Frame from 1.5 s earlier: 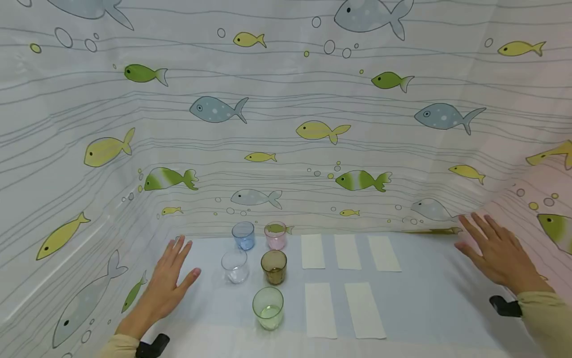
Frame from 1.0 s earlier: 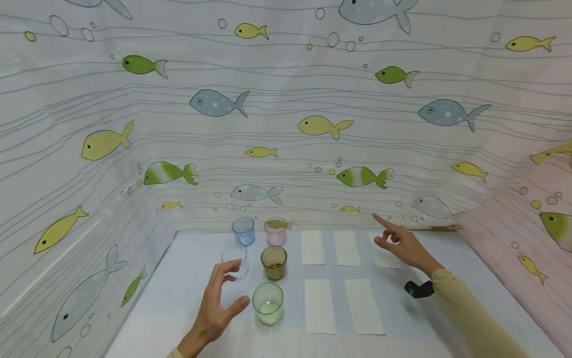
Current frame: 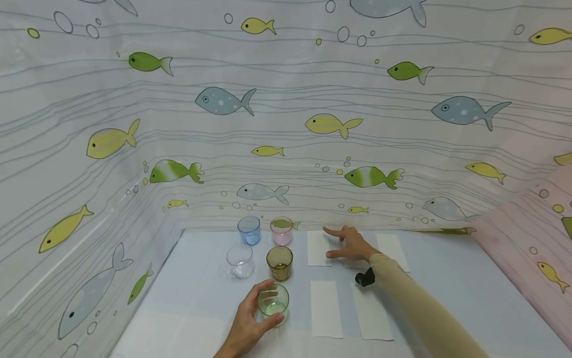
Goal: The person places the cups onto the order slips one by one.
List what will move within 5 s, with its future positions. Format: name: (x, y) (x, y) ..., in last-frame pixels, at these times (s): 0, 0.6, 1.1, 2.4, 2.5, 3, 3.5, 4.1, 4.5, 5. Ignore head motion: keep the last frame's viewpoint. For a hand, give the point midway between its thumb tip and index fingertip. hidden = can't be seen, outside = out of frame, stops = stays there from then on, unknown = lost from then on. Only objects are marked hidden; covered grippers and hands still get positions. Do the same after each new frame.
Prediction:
green glass cup: (273, 303) (273, 303) (274, 303) (275, 278) (276, 268) (278, 227) (294, 215) (315, 231) (320, 236) (321, 238)
left hand: (273, 299) (272, 301) (272, 302) (274, 278) (274, 270) (276, 227) (293, 213) (315, 229) (317, 234) (318, 237)

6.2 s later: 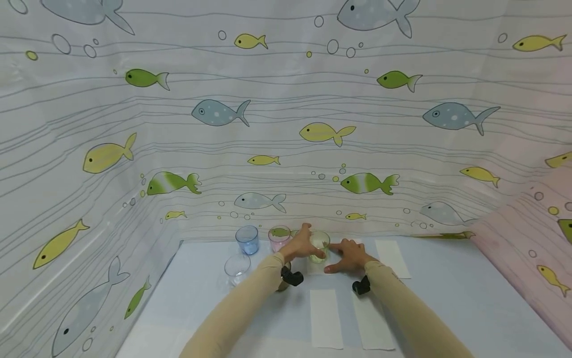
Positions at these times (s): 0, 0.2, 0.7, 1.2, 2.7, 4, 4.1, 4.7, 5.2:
brown glass cup: (283, 284) (283, 284) (283, 284) (274, 279) (272, 275) (277, 274) (276, 274) (283, 278) (301, 256)
left hand: (314, 241) (311, 238) (281, 243) (273, 261) (279, 272) (280, 273) (280, 273) (289, 270) (302, 250)
right hand: (322, 260) (322, 260) (322, 260) (322, 260) (333, 248) (355, 259) stops

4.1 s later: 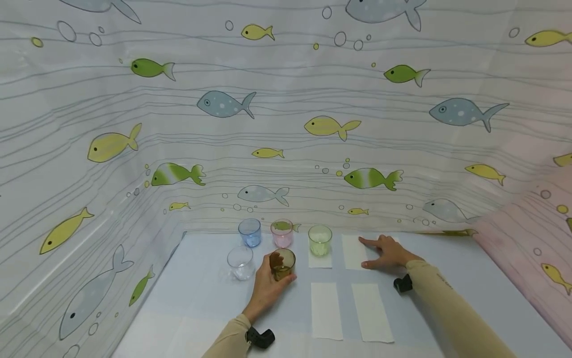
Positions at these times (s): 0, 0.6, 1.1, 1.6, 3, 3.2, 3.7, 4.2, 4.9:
brown glass cup: (282, 265) (290, 263) (307, 243) (331, 233) (360, 243) stops
left hand: (282, 266) (291, 263) (305, 244) (331, 232) (358, 242) (358, 243) (357, 242) stops

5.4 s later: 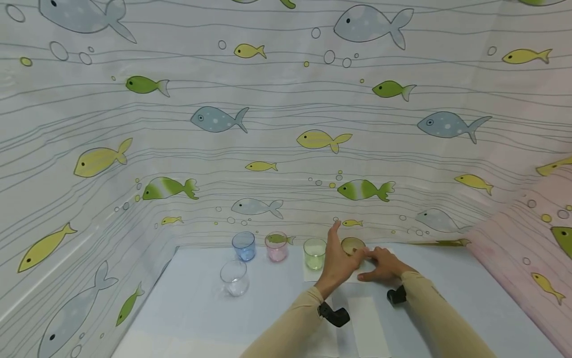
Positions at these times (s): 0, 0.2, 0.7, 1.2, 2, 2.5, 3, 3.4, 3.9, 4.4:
left hand: (348, 233) (340, 230) (271, 225) (231, 249) (234, 269) (234, 272) (234, 274) (233, 276) (232, 276) (233, 267)
right hand: (357, 268) (356, 268) (357, 269) (357, 268) (358, 268) (366, 259) (391, 264) (393, 266) stops

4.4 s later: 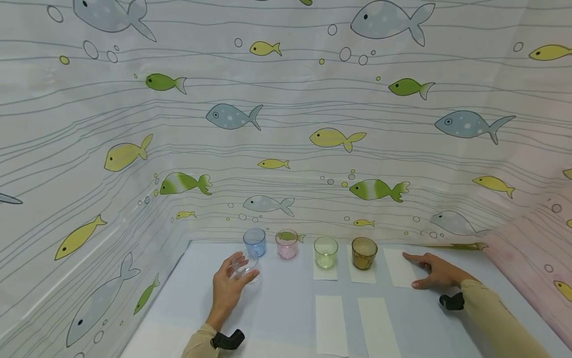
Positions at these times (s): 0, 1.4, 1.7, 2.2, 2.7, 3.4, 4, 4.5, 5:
clear glass cup: (244, 268) (347, 218) (373, 216) (397, 230) (410, 245) (409, 259) stops
left hand: (244, 263) (346, 215) (371, 213) (397, 227) (409, 242) (406, 255) (403, 254) (401, 254) (410, 242)

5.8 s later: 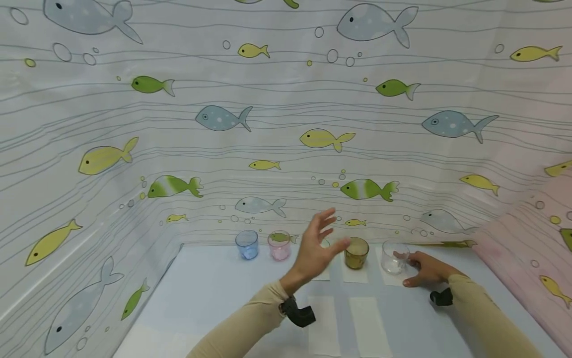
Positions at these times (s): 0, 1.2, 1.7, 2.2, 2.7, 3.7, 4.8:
left hand: (338, 225) (245, 231) (242, 236) (243, 238) (243, 239) (243, 242) (245, 246)
right hand: (401, 271) (402, 273) (403, 272) (416, 264) (386, 285) (324, 323) (326, 323)

